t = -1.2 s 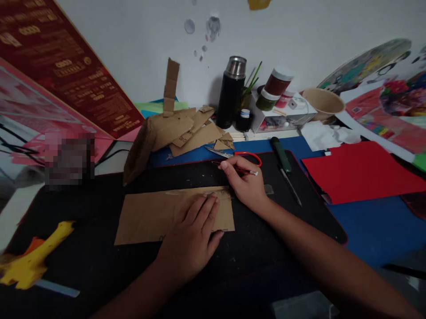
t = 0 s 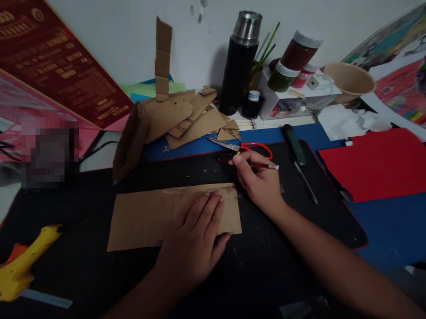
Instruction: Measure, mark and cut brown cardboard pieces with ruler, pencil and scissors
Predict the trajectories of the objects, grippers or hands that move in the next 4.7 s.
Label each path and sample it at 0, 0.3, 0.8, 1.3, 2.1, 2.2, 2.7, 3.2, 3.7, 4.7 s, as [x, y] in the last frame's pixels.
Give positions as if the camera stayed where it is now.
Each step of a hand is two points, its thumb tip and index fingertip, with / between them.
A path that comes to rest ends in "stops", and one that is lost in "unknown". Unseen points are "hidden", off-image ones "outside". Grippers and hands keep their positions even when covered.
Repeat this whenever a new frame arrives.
right hand: [233, 156]/[232, 166] [232, 156]/[231, 167] [233, 156]/[232, 167] [233, 156]/[232, 168] [249, 149]/[235, 169] [249, 149]/[235, 170] [235, 156]/[225, 169] [231, 160]/[224, 173] [235, 155]/[229, 171] [231, 159]/[224, 171]

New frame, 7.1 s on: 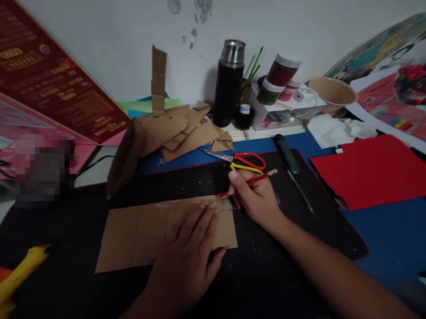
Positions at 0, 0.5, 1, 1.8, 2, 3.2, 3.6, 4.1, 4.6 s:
red pencil: [246, 184] [247, 182] [246, 183] [246, 183] [246, 183] [246, 183] [246, 183] [254, 180] [254, 182]
clear plastic ruler: [197, 206] [197, 207] [198, 207] [197, 207] [198, 207] [198, 206] [197, 206] [199, 206] [206, 216]
left hand: [220, 240]/[221, 212] [219, 240]/[220, 212] [219, 240]/[220, 212] [220, 240]/[221, 213] [219, 240]/[221, 212] [219, 240]/[221, 212] [219, 241]/[222, 212] [220, 242]/[221, 214] [216, 244]/[222, 224]
right hand: [229, 172]/[231, 196] [230, 169]/[231, 194] [230, 169]/[230, 193] [229, 169]/[230, 194] [228, 169]/[231, 194] [228, 170]/[231, 195] [228, 169]/[231, 194] [240, 163]/[236, 187] [240, 164]/[235, 187]

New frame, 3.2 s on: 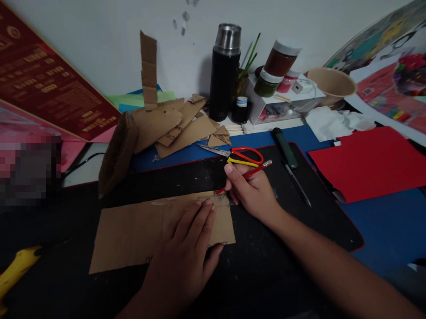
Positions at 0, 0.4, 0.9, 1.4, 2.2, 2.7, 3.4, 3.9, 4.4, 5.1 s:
red pencil: [243, 178] [243, 178] [251, 174] [251, 177] [253, 175] [256, 176] [259, 177] [249, 181] [248, 177] [244, 175]
clear plastic ruler: [194, 203] [194, 203] [195, 203] [202, 212] [206, 218] [209, 218] [219, 227] [210, 248] [214, 248] [216, 235]
rectangular brown cardboard sheet: [164, 229] [164, 229] [164, 229] [164, 229] [164, 229] [164, 229] [172, 226] [173, 224] [173, 230] [173, 225]
left hand: [216, 237]/[218, 209] [216, 237]/[219, 208] [217, 239]/[218, 210] [214, 241]/[219, 220] [203, 231]/[210, 216] [214, 235]/[221, 216] [200, 242]/[220, 230] [170, 218]/[189, 205] [202, 245]/[206, 215] [208, 233]/[205, 206]
right hand: [224, 165]/[228, 190] [224, 164]/[227, 190] [236, 158]/[233, 183] [236, 159]/[232, 183] [239, 157]/[234, 181] [247, 157]/[238, 179] [248, 159]/[238, 180] [231, 169]/[228, 190] [235, 160]/[229, 183] [231, 157]/[227, 180]

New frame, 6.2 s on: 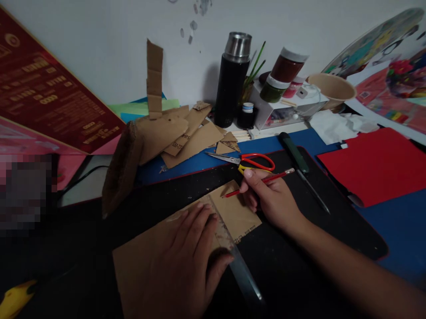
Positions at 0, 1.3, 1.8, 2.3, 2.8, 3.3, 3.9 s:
red pencil: [258, 183] [257, 186] [257, 186] [257, 186] [258, 189] [255, 195] [254, 197]
right hand: [244, 168]/[242, 192] [241, 173]/[239, 196] [241, 173]/[240, 196] [240, 173]/[240, 197] [241, 177]/[240, 201] [236, 185]/[236, 207] [233, 187]/[234, 208]

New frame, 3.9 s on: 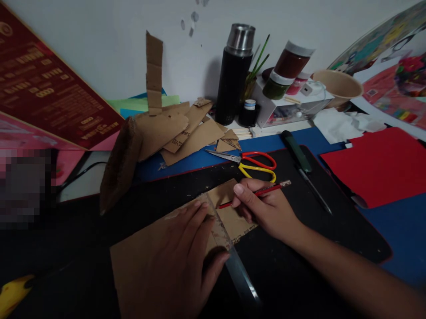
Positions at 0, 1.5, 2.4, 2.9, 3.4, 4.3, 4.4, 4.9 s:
red pencil: [254, 196] [254, 197] [254, 196] [254, 196] [254, 194] [254, 196] [254, 196] [263, 196]
right hand: [233, 185]/[233, 207] [230, 185]/[234, 209] [230, 186]/[233, 208] [231, 185]/[234, 209] [232, 183]/[235, 206] [231, 184]/[234, 209] [231, 184]/[234, 209] [242, 182]/[239, 208]

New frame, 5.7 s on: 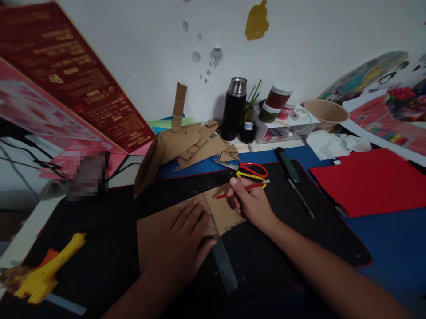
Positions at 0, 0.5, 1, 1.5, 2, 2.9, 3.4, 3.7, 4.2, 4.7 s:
red pencil: [242, 190] [240, 190] [237, 191] [241, 188] [234, 191] [233, 189] [232, 189] [230, 191] [228, 197] [227, 198]
clear plastic ruler: [216, 242] [201, 248] [203, 240] stops
left hand: [210, 234]/[212, 214] [196, 242]/[199, 220] [202, 239]/[202, 219] stops
right hand: [231, 177]/[229, 196] [228, 179]/[227, 198] [223, 180]/[225, 200] [228, 177]/[227, 197] [221, 181]/[221, 202] [220, 179]/[221, 199] [221, 179]/[219, 197] [217, 182]/[216, 200] [213, 189]/[214, 207] [211, 191]/[213, 209]

